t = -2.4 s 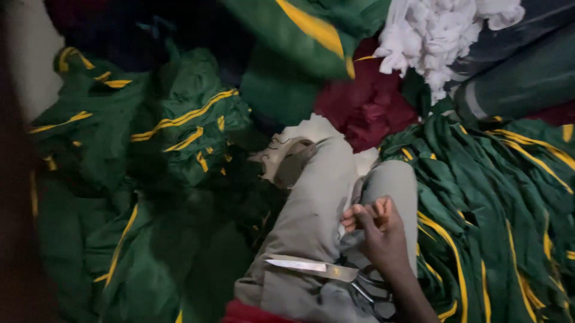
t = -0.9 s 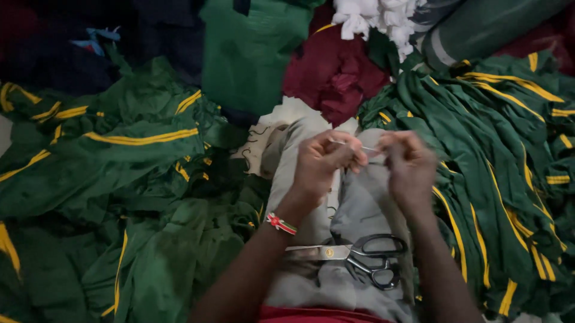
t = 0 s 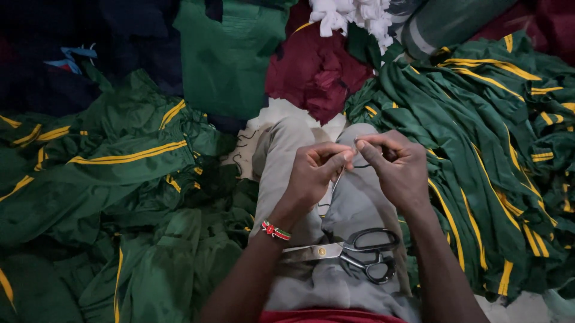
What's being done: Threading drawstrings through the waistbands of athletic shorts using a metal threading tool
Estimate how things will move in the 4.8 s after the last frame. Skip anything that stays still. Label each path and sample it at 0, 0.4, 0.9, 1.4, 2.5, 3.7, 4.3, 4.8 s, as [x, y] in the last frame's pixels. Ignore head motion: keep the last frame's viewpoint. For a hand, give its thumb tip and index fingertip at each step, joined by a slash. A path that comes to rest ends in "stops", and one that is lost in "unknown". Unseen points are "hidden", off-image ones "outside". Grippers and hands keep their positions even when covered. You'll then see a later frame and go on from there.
green shorts with yellow stripes: hidden hidden hidden hidden hidden [472, 67] [339, 74] [344, 99]
metal threading tool: [350, 151] [351, 153] [352, 152] [355, 148] hidden hidden [427, 73] [419, 90]
dark green drawstring: [361, 166] [359, 166] [357, 170] hidden [389, 197] hidden [364, 149] [363, 155]
left hand: [350, 152]/[356, 149] [351, 157]/[355, 153] [352, 155]/[358, 151] [358, 154]/[355, 141] [406, 195]/[397, 175] [396, 88]/[395, 72] [329, 28]/[328, 24] [356, 135]/[344, 78]
right hand: [360, 143]/[359, 136] [361, 147]/[359, 147] [361, 147]/[364, 141] [359, 147]/[355, 149] [499, 177]/[490, 194] [383, 50]/[401, 52] [384, 98]/[413, 95] [380, 80]/[387, 101]

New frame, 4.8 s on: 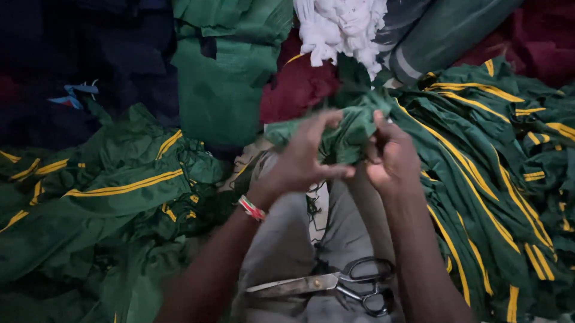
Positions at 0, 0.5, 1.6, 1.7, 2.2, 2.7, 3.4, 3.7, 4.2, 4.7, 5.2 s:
green shorts with yellow stripes: [341, 130] [315, 142] [362, 180] [363, 186] [347, 200] [344, 205] [347, 194] [342, 184] [340, 186] [345, 186] [344, 179]
metal threading tool: [413, 120] [407, 135] [430, 107] [426, 106] [380, 170] [382, 170] hidden hidden hidden hidden hidden
left hand: [355, 167]/[341, 112] [295, 121]/[301, 112] [324, 161]/[337, 150] [337, 171]/[354, 163] [350, 184]/[366, 166] [356, 190]/[376, 160] [323, 166]/[339, 152] [331, 160]/[337, 152] [320, 168]/[333, 160] [345, 162]/[346, 160] [317, 147]/[310, 155]
right hand: [375, 112]/[384, 131] [400, 144]/[406, 153] [426, 146]/[446, 148] [422, 144]/[442, 148] [406, 165]/[426, 196] [363, 175]/[374, 151] [356, 160]/[359, 156] [381, 145]/[370, 149] [371, 152]/[372, 154] [368, 145]/[369, 154] [472, 141]/[412, 145]

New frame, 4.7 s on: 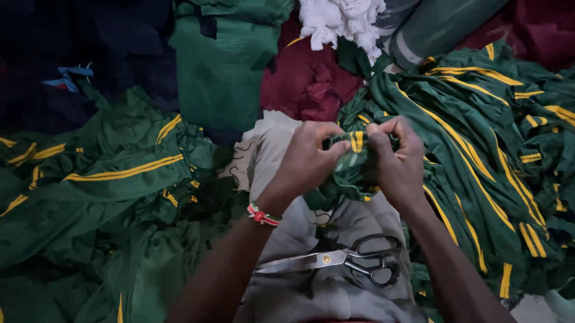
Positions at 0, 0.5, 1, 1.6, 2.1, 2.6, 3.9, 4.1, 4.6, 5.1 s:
green shorts with yellow stripes: [347, 169] [347, 160] [356, 163] [360, 159] [360, 161] [362, 164] [354, 174] [356, 176] [359, 194] [360, 200]
left hand: [347, 144]/[348, 143] [321, 128]/[313, 136] [363, 132]/[364, 128] [345, 144]/[352, 135] [333, 149]/[350, 129] [356, 150]/[355, 148] [325, 168]/[345, 155] [322, 171]/[345, 158] [322, 183]/[345, 167] [327, 186]/[343, 173]
right hand: [371, 127]/[371, 136] [476, 120]/[414, 126] [366, 129]/[376, 117] [386, 125]/[388, 134] [386, 125]/[398, 123] [384, 128]/[394, 127] [380, 138]/[388, 143] [386, 141]/[390, 143] [378, 167]/[376, 161] [387, 179]/[398, 179]

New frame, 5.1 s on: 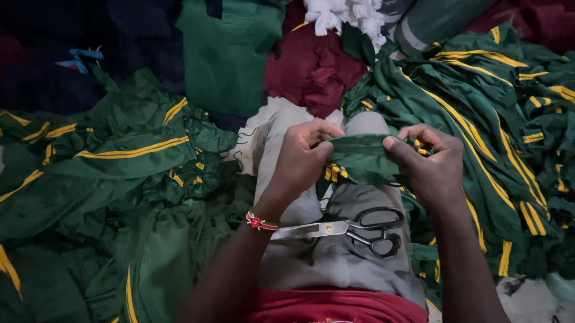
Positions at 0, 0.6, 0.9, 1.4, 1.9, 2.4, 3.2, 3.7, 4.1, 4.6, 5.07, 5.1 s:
green shorts with yellow stripes: [361, 161] [384, 173] [382, 179] [366, 130] [364, 70] [373, 66] [378, 67] [375, 74] [385, 95] [365, 107] [371, 101] [371, 101]
left hand: [329, 147]/[345, 134] [376, 157]/[379, 160] [375, 163]/[371, 165] [378, 99]/[364, 109] [359, 22]/[354, 49] [348, 15]/[343, 46] [370, 8]/[367, 11] [363, 18]/[364, 21] [385, 47]/[386, 42] [330, 90]/[345, 75] [382, 58]/[372, 70] [382, 59]/[374, 69]
right hand: [387, 140]/[398, 140] [409, 147]/[414, 155] [403, 150]/[409, 159] [382, 67]/[359, 80] [413, 50]/[418, 61] [434, 54]/[438, 45] [406, 23]/[415, 29] [403, 39]/[403, 35] [415, 51]/[414, 52] [403, 66]/[406, 62] [370, 60]/[378, 39] [373, 61]/[381, 42]

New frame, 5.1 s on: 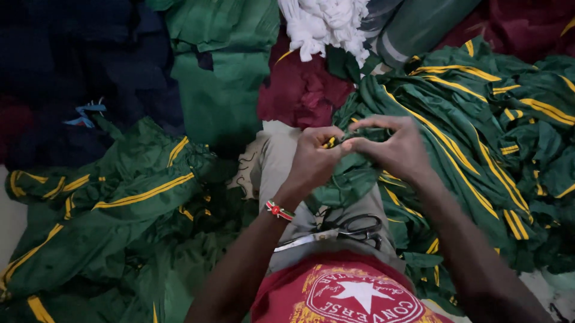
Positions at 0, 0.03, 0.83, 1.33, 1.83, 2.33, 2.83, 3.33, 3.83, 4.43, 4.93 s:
green shorts with yellow stripes: [349, 176] [348, 175] [344, 180] [354, 149] [341, 152] [348, 137] [355, 153] [352, 143] [354, 156] [354, 162] [356, 155]
left hand: [354, 140]/[347, 149] [354, 140]/[348, 148] [351, 130]/[350, 126] [329, 128]/[324, 133] [335, 130]/[324, 152] [336, 113]/[330, 142] [345, 128]/[344, 121] [316, 135]/[327, 119] [345, 130]/[355, 117] [349, 140]/[360, 132] [355, 121]/[332, 151]
right hand: [344, 144]/[349, 125] [346, 143]/[352, 127] [345, 118]/[356, 120] [429, 103]/[433, 114] [368, 131]/[379, 120] [382, 155]/[388, 89] [366, 115]/[375, 114] [385, 107]/[394, 106] [345, 130]/[352, 115] [352, 123]/[361, 132] [377, 112]/[363, 135]

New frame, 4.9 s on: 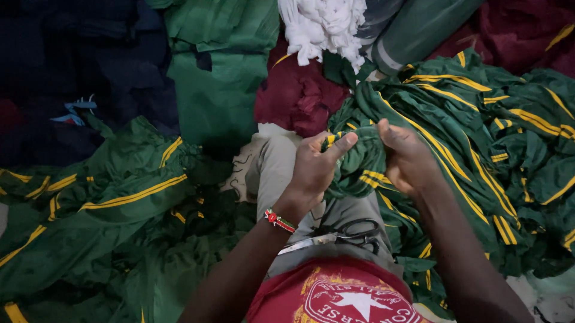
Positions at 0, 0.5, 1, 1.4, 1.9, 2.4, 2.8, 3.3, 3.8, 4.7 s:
green shorts with yellow stripes: [358, 161] [365, 148] [358, 164] [358, 167] [351, 168] [352, 187] [353, 188] [361, 184] [354, 163] [343, 156]
metal threading tool: hidden hidden hidden hidden hidden hidden hidden hidden [341, 132] [377, 131]
left hand: [358, 128]/[334, 157] [342, 135]/[339, 156] [334, 151]/[330, 174] [360, 128]/[359, 125] [323, 159]/[333, 147] [351, 155]/[352, 156] [355, 166]/[362, 158] [349, 149]/[359, 153] [342, 143]/[338, 124] [361, 150]/[353, 136]
right hand: [378, 119]/[364, 141] [412, 119]/[416, 127] [406, 146]/[406, 121] [371, 126]/[384, 104] [383, 134]/[380, 129] [356, 154]/[359, 144] [368, 150]/[375, 154] [384, 146]/[380, 148] [367, 135]/[367, 140] [376, 123]/[346, 120]

